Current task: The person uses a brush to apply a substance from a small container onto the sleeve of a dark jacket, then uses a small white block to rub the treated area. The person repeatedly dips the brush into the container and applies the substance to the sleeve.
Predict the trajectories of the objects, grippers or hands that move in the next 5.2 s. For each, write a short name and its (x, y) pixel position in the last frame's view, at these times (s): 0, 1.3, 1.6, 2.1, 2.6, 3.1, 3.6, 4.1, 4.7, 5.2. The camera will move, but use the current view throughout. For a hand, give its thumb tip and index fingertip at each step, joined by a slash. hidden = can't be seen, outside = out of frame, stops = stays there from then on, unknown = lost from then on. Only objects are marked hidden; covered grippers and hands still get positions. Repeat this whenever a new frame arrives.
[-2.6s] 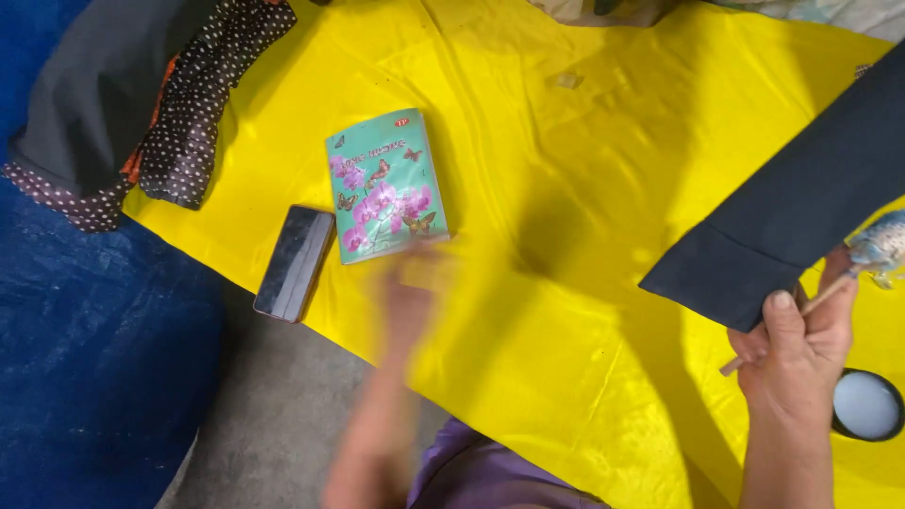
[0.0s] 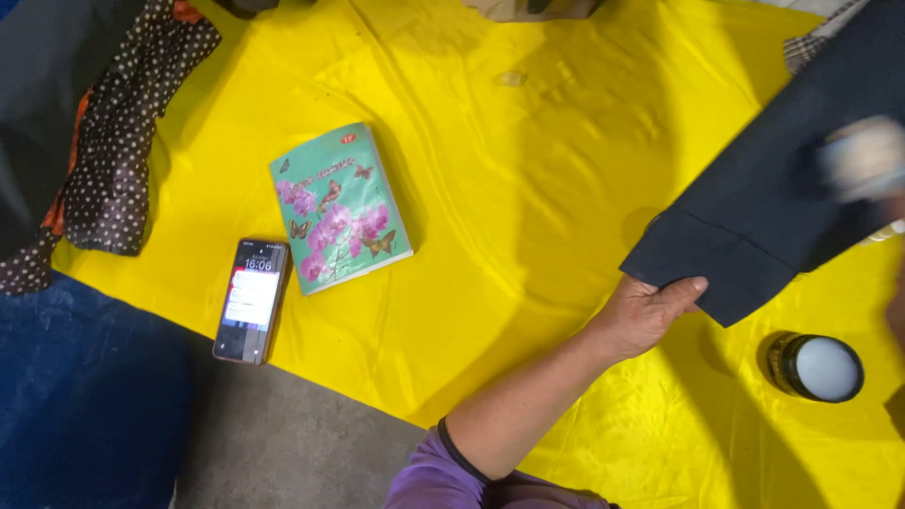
wooden-handled brush with white and blue head: (870, 161) outside (858, 176) (790, 150) (854, 150) (898, 235) outside (793, 290) (904, 225) (857, 231)
dark navy jacket: (785, 163) (815, 146) (834, 134) (798, 144) (781, 184) (799, 124) (766, 52) outside (750, 23) (757, 35)
left hand: (704, 285)/(703, 243) (670, 298)/(675, 253) (675, 301)/(676, 252) (683, 295)/(673, 267) (698, 285)/(699, 254) (664, 273)/(659, 245) (621, 245)/(604, 206) (573, 255)/(578, 234) (619, 277)/(576, 227) (618, 281)/(589, 233)
right hand: (853, 245)/(844, 220) outside outside/(881, 183) (900, 232)/(835, 179) (854, 260)/(822, 244) outside outside outside/(836, 300) outside outside

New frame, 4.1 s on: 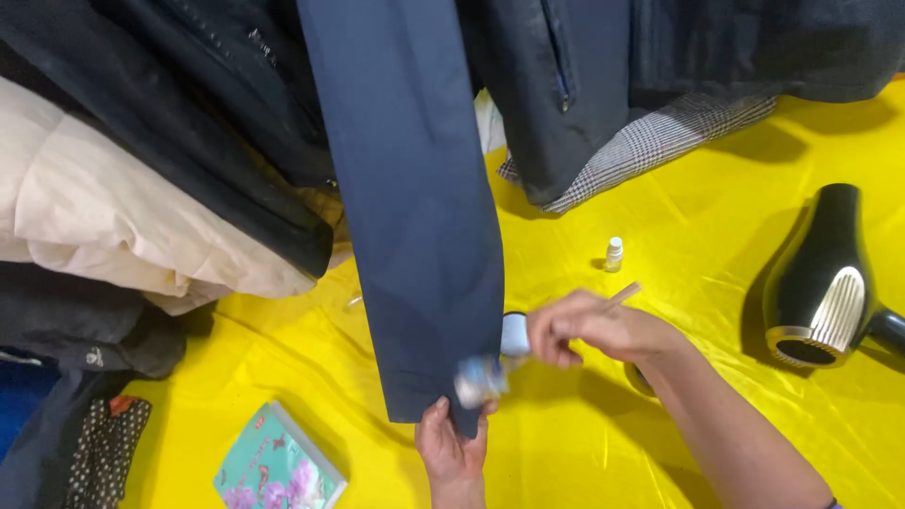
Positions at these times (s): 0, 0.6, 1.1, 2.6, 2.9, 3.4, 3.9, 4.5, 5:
wooden-handled brush with white and blue head: (512, 363) (498, 308) (499, 315) (500, 379) (526, 262) (514, 283) (524, 300) (551, 204) (555, 208)
dark navy jacket: (417, 198) (430, 205) (440, 206) (448, 216) (433, 209) (416, 202) (404, 196) stops
left hand: (444, 400)/(441, 380) (477, 397)/(441, 374) (482, 398)/(454, 370) (497, 394)/(473, 366) (473, 398)/(447, 367) (466, 398)/(441, 371) (442, 396)/(426, 366) (450, 395)/(435, 370) (450, 393)/(439, 368)
right hand: (556, 318)/(548, 346) (578, 290)/(543, 304) (564, 311)/(566, 312) (558, 335)/(555, 359) (613, 249)/(594, 273) (589, 270)/(574, 298) (604, 264)/(593, 284) (629, 226)/(615, 231) (656, 229)/(625, 222)

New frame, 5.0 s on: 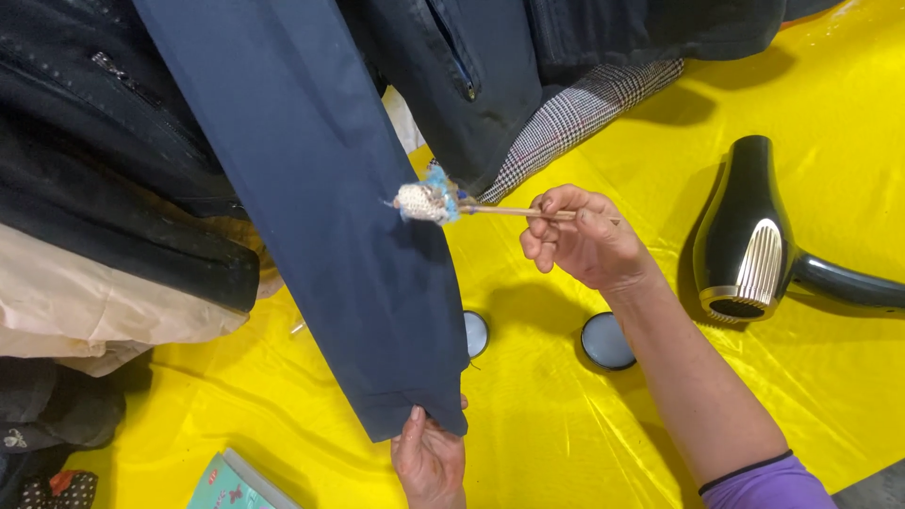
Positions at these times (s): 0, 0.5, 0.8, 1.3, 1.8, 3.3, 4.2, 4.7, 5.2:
wooden-handled brush with white and blue head: (470, 209) (512, 330) (476, 237) (472, 224) (491, 309) (451, 270) (488, 271) (506, 299) (553, 310)
dark navy jacket: (325, 205) (340, 211) (346, 213) (338, 211) (364, 214) (365, 216) (357, 215) (320, 214) (362, 193)
left hand: (410, 410)/(397, 384) (421, 415)/(405, 384) (426, 413)/(406, 382) (423, 413)/(406, 383) (457, 400)/(450, 390) (456, 395)/(452, 379) (435, 406)/(414, 380) (466, 395)/(440, 463) (461, 361)/(457, 355)
right hand: (573, 218)/(542, 214) (552, 215)/(537, 269) (562, 193)/(541, 205) (566, 201)/(548, 185) (540, 228)/(524, 239) (549, 231)/(533, 255) (552, 198)/(543, 208) (544, 205)/(534, 208) (624, 199)/(606, 205)

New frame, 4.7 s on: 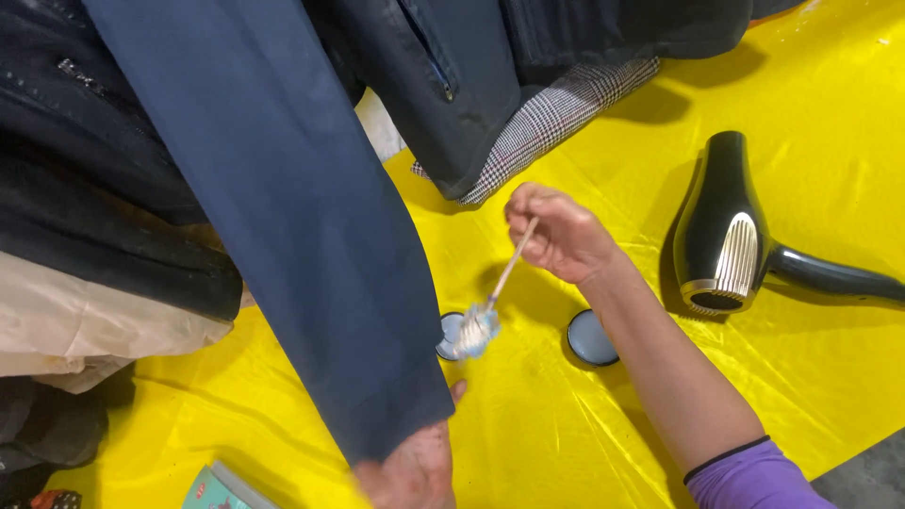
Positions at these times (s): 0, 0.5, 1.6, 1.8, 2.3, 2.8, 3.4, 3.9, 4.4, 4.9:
wooden-handled brush with white and blue head: (493, 298) (538, 308) (397, 262) (413, 369) (461, 358) (486, 269) (482, 273) (465, 326) (465, 342) (522, 345)
dark navy jacket: (304, 219) (345, 197) (400, 209) (412, 213) (369, 189) (347, 201) (355, 204) (385, 217) (390, 225) (371, 229)
left hand: (458, 396)/(434, 465) (451, 363)/(446, 357) (491, 369)/(449, 353) (502, 372)/(463, 349) (489, 385)/(463, 361) (467, 381)/(453, 352) (464, 377)/(451, 351) (483, 383)/(459, 345) (484, 394)/(456, 346) (466, 395)/(445, 354)
right hand: (527, 204)/(518, 207) (604, 196)/(587, 202) (516, 280)/(497, 286) (495, 349)/(486, 361) (550, 323)/(539, 341) (601, 233)/(579, 250) (594, 234)/(572, 250) (536, 288)/(521, 307) (525, 290)/(515, 317) (569, 261)/(556, 281)

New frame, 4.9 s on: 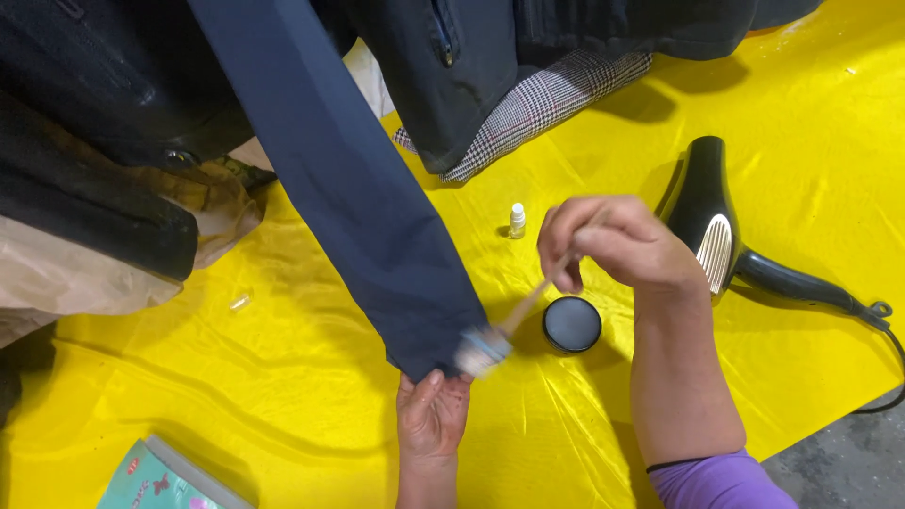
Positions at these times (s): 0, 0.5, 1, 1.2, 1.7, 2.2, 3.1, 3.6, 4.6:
wooden-handled brush with white and blue head: (515, 320) (479, 193) (423, 253) (411, 280) (387, 249) (413, 233) (476, 305) (448, 229) (401, 306)
dark navy jacket: (351, 191) (329, 154) (344, 160) (350, 164) (357, 166) (338, 169) (322, 169) (322, 168) (368, 180)
left hand: (438, 371)/(418, 329) (421, 367)/(414, 344) (420, 382)/(438, 349) (426, 372)/(442, 331) (399, 359)/(403, 330) (390, 393)/(397, 360) (368, 395)/(378, 350) (366, 395)/(365, 351) (437, 374)/(420, 356)
right hand: (572, 236)/(555, 256) (629, 179)/(603, 182) (545, 217)/(526, 230) (497, 224)/(477, 243) (493, 227)/(476, 233) (525, 213)/(510, 228) (565, 206)/(545, 235) (557, 183)/(539, 201) (506, 238)/(492, 256)

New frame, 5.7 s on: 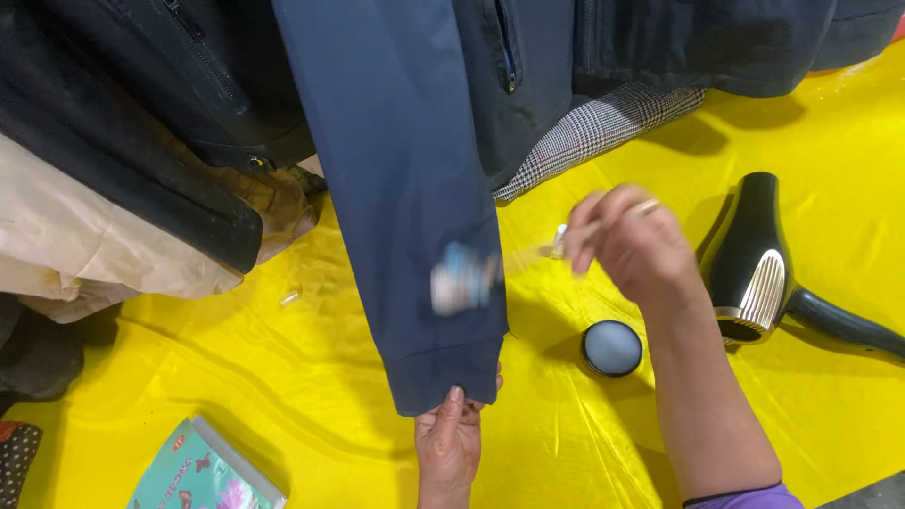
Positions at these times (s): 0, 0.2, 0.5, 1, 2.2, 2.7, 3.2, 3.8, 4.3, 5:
wooden-handled brush with white and blue head: (502, 264) (515, 246) (509, 190) (476, 252) (501, 305) (505, 193) (468, 263) (455, 302) (475, 254) (539, 250)
dark navy jacket: (410, 198) (393, 187) (376, 168) (346, 160) (359, 174) (405, 191) (411, 183) (416, 192) (421, 214) (388, 207)
left hand: (453, 391)/(449, 360) (416, 388)/(411, 355) (402, 387)/(417, 352) (387, 385)/(397, 356) (400, 387)/(397, 359) (456, 382)/(427, 365) (465, 380)/(430, 356) (474, 378)/(447, 357) (461, 384)/(431, 361) (416, 386)/(432, 396)
right hand: (599, 224)/(584, 240) (610, 192)/(594, 206) (602, 183)/(590, 185) (555, 206)/(548, 209) (568, 229)/(559, 245) (609, 190)/(592, 192) (565, 227)/(550, 237) (567, 291)/(537, 316) (596, 247)/(569, 257) (671, 202)/(640, 210)

